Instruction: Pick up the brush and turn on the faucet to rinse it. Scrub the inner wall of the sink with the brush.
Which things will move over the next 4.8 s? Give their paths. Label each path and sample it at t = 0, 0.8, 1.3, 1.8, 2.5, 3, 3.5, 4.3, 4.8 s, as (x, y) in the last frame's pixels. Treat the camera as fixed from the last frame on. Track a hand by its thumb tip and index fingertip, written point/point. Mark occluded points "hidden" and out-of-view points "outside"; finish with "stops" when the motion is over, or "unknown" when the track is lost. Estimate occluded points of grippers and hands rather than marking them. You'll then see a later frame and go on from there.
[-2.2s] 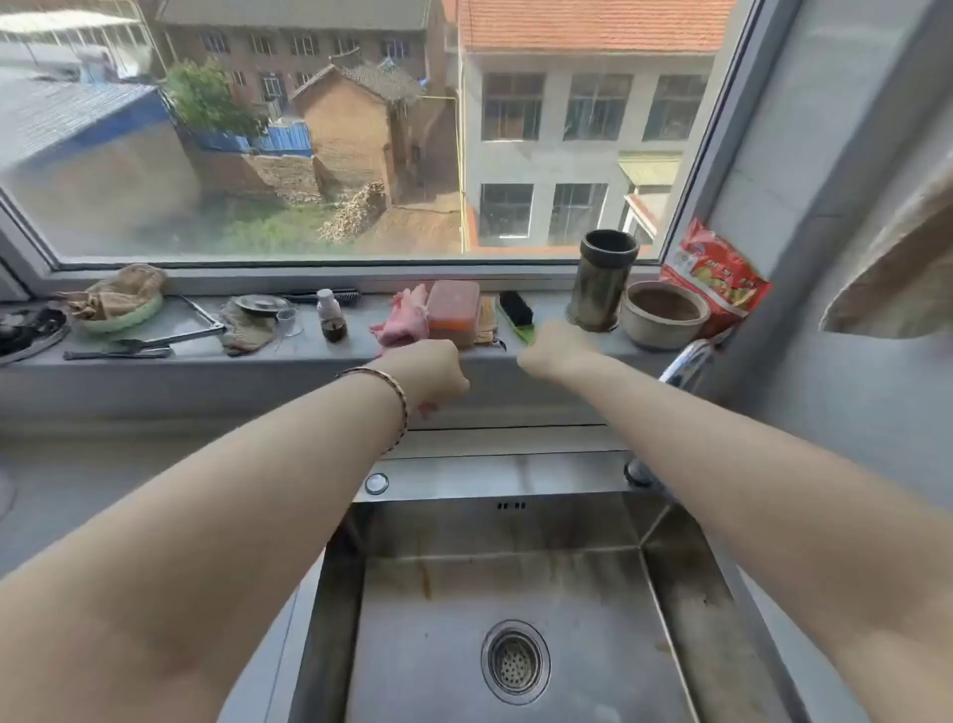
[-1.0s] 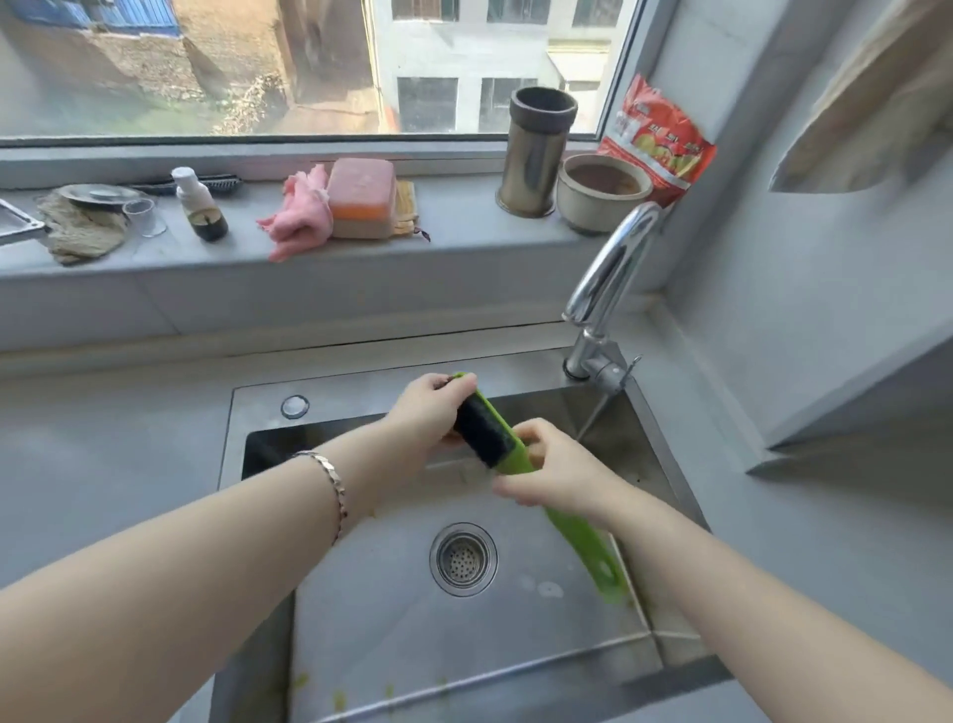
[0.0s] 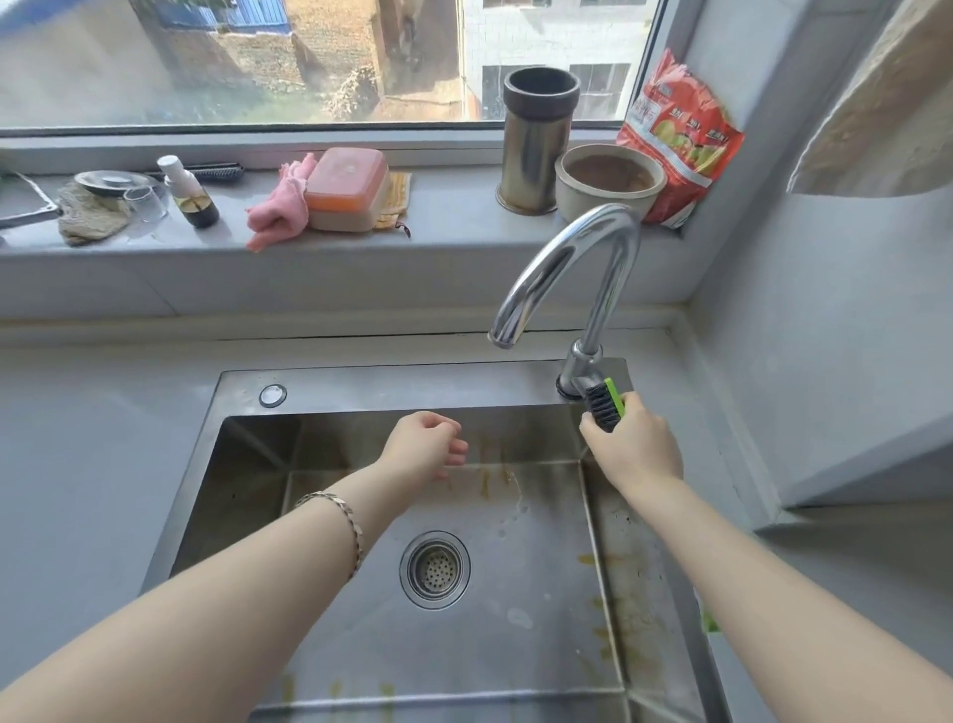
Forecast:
green scrub brush with black bristles: (645, 484) (495, 519) (580, 504) (549, 536) (239, 617) (244, 539) (247, 558) outside (214, 712)
chrome faucet lever handle: (610, 400) (590, 418) (612, 396) (619, 399) stops
left hand: (443, 426)/(461, 429) (364, 457)/(380, 457) (382, 469)/(399, 467) (330, 485)/(341, 477) (190, 487)/(209, 453) (175, 483)/(210, 462) (174, 489)/(209, 465) (176, 492)/(206, 462) (179, 495)/(207, 461)
right hand: (587, 411)/(609, 414) (434, 388)/(442, 440) (580, 385)/(581, 401) (529, 445)/(547, 443) (232, 546)/(250, 518) (246, 477)/(263, 454) (253, 486)/(274, 469) (215, 682)/(245, 667) (209, 649)/(203, 668)

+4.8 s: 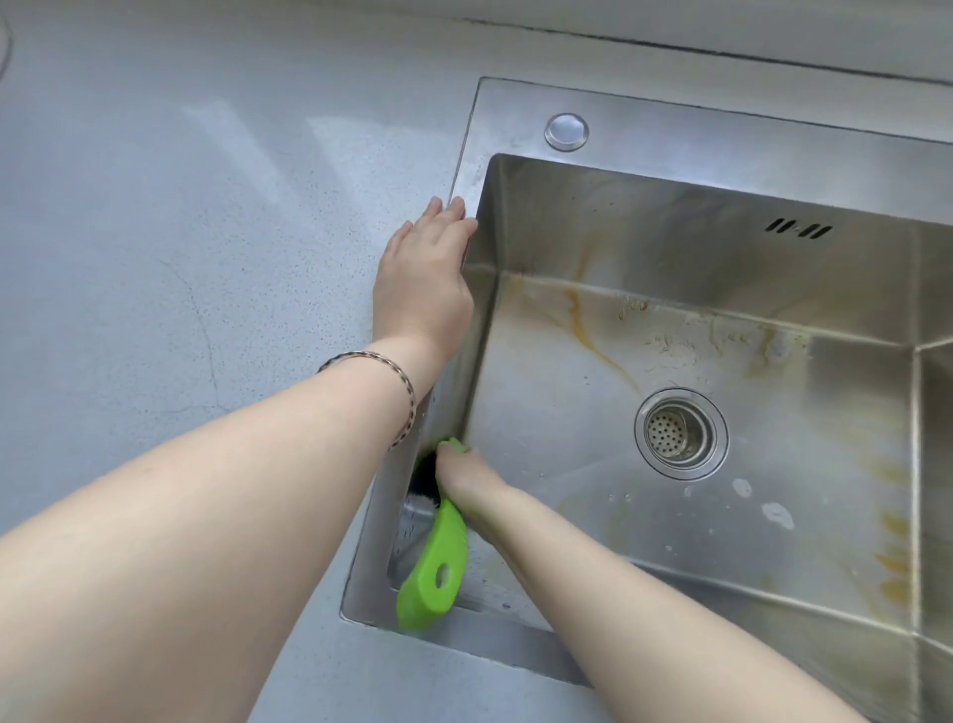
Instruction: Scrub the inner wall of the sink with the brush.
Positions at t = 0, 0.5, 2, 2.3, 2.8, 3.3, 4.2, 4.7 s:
green scrub brush with black bristles: (447, 525) (662, 318) (748, 280) (802, 290) (897, 357) (838, 359) (852, 304) (871, 328)
left hand: (435, 261)/(465, 220) (499, 183)/(503, 120) (590, 212)/(589, 152) (651, 235)/(688, 173) (648, 240)/(683, 176) (851, 134)/(862, 96) (844, 154)/(846, 124) (837, 158)/(833, 137)
right hand: (440, 459)/(426, 474) (601, 303)/(631, 265) (718, 275)/(744, 280) (778, 286)/(802, 284) (849, 342)/(874, 356) (870, 310)/(870, 321) (932, 285)/(894, 280) (952, 304)/(898, 310)

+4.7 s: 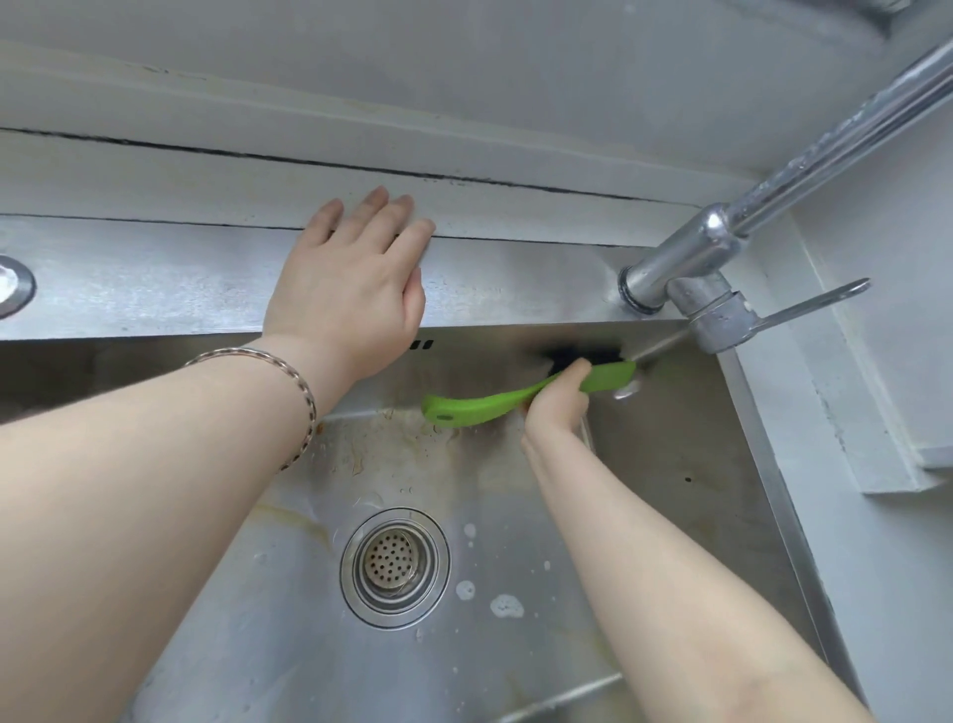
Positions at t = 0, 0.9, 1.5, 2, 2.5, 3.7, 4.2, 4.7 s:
green scrub brush with black bristles: (530, 392) (827, 380) (863, 408) (800, 709) (799, 520) (741, 469) (738, 559) (725, 512)
chrome faucet lever handle: (762, 316) (760, 284) (769, 301) (764, 321) stops
left hand: (407, 266)/(408, 235) (526, 397)/(556, 390) (527, 436)/(561, 412) (616, 306)/(615, 369) (557, 477)/(552, 467) (407, 394)/(433, 310) (405, 407)/(425, 307) (429, 392)/(444, 307)
right hand: (575, 361)/(545, 369) (757, 366)/(772, 280) (805, 371)/(814, 327) (662, 436)/(656, 537) (780, 378)/(796, 352) (716, 446)/(695, 447) (690, 519)/(645, 506) (656, 477)/(618, 445)

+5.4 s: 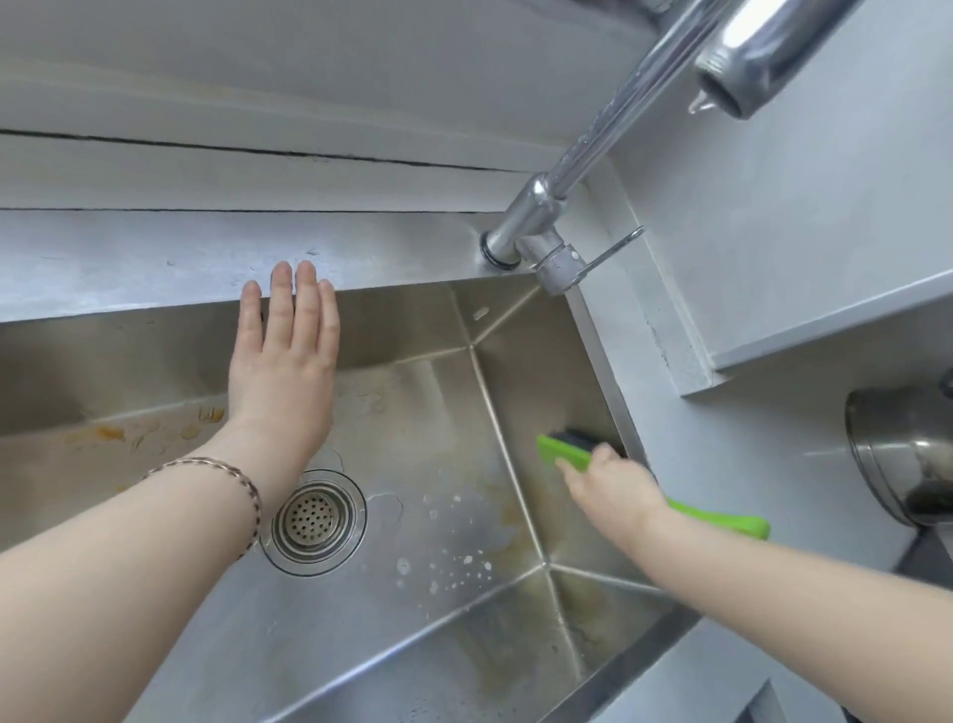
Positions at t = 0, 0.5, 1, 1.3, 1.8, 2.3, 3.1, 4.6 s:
green scrub brush with black bristles: (645, 489) (607, 485) (611, 540) (691, 546) (618, 444) (586, 484) (576, 628) (385, 711)
left hand: (319, 355)/(317, 268) (325, 354)/(315, 270) (326, 355)/(311, 267) (370, 396)/(353, 299) (418, 457)/(414, 389) (395, 559)/(391, 551) outside outside
right hand: (591, 466)/(538, 478) (559, 457)/(526, 423) (566, 528)/(543, 513) (626, 536)/(572, 505) (572, 468)/(551, 460) (593, 543)/(583, 525) (540, 643)/(497, 637) outside

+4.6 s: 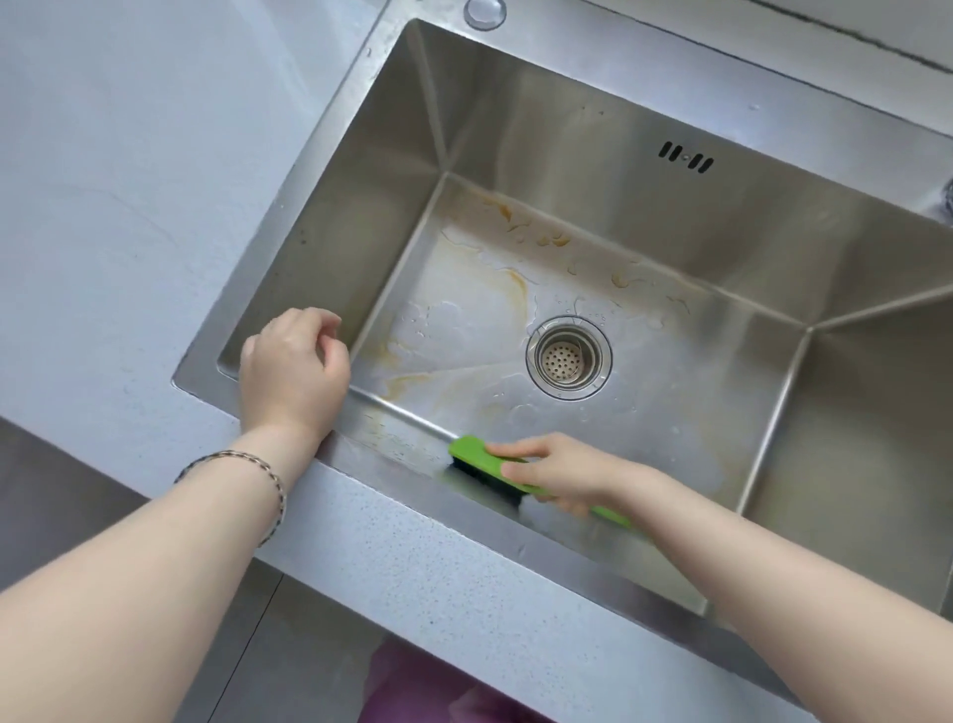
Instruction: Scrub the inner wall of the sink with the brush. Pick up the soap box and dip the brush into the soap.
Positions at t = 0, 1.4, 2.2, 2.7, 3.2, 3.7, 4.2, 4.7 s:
green scrub brush with black bristles: (539, 483) (566, 489) (723, 416) (837, 59) outside outside outside (444, 143)
pink lidded soap box with orange soap: hidden hidden outside outside outside outside outside (268, 112)
left hand: (320, 338)/(331, 326) (312, 337)/(330, 327) (491, 303)/(495, 292) outside outside outside unknown
right hand: (497, 464)/(475, 445) (522, 470)/(509, 448) (702, 412)/(670, 342) outside outside outside outside (418, 11)/(399, 65)

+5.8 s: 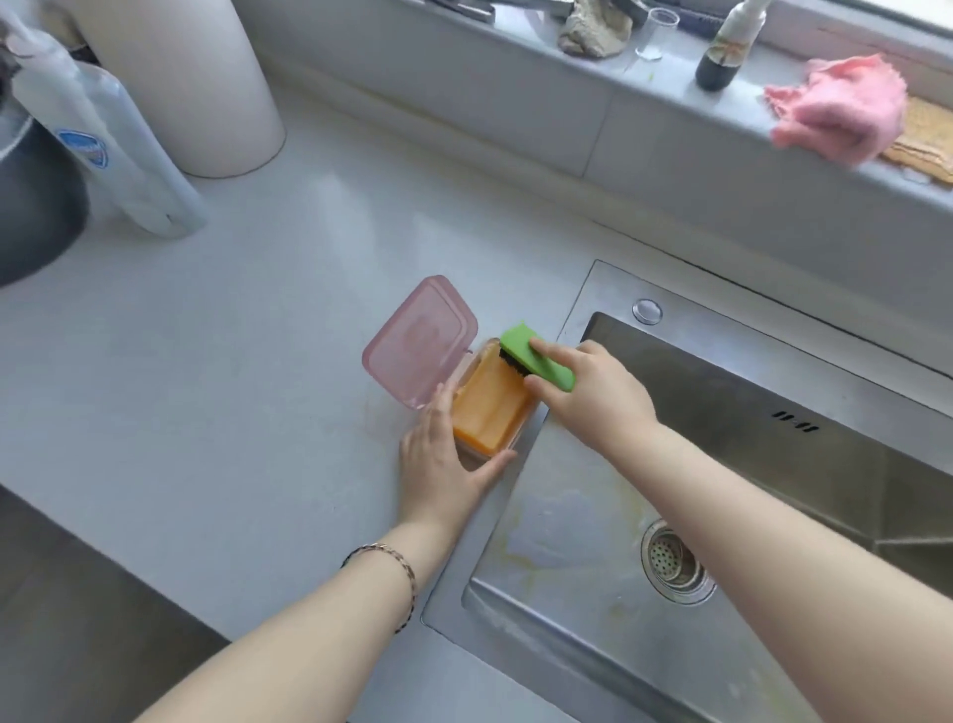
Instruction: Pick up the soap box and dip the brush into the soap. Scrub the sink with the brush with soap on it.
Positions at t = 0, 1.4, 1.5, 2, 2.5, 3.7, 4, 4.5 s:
green scrub brush with black bristles: (596, 397) (594, 364) (578, 419) (595, 373) (567, 425) (785, 509) outside outside
pink lidded soap box with orange soap: (487, 402) (501, 389) (505, 378) (504, 390) (509, 373) (526, 376) (540, 388) (540, 388)
left hand: (516, 450)/(452, 374) (529, 428)/(465, 370) (522, 427)/(462, 366) (529, 429)/(468, 368) (519, 427)/(465, 367) (596, 405)/(562, 343) (860, 570)/(823, 534) (936, 580)/(902, 537)
right hand: (531, 368)/(531, 327) (528, 347)/(527, 314) (496, 405)/(485, 365) (533, 357)/(528, 324) (489, 408)/(481, 367) (767, 442)/(749, 415) outside outside

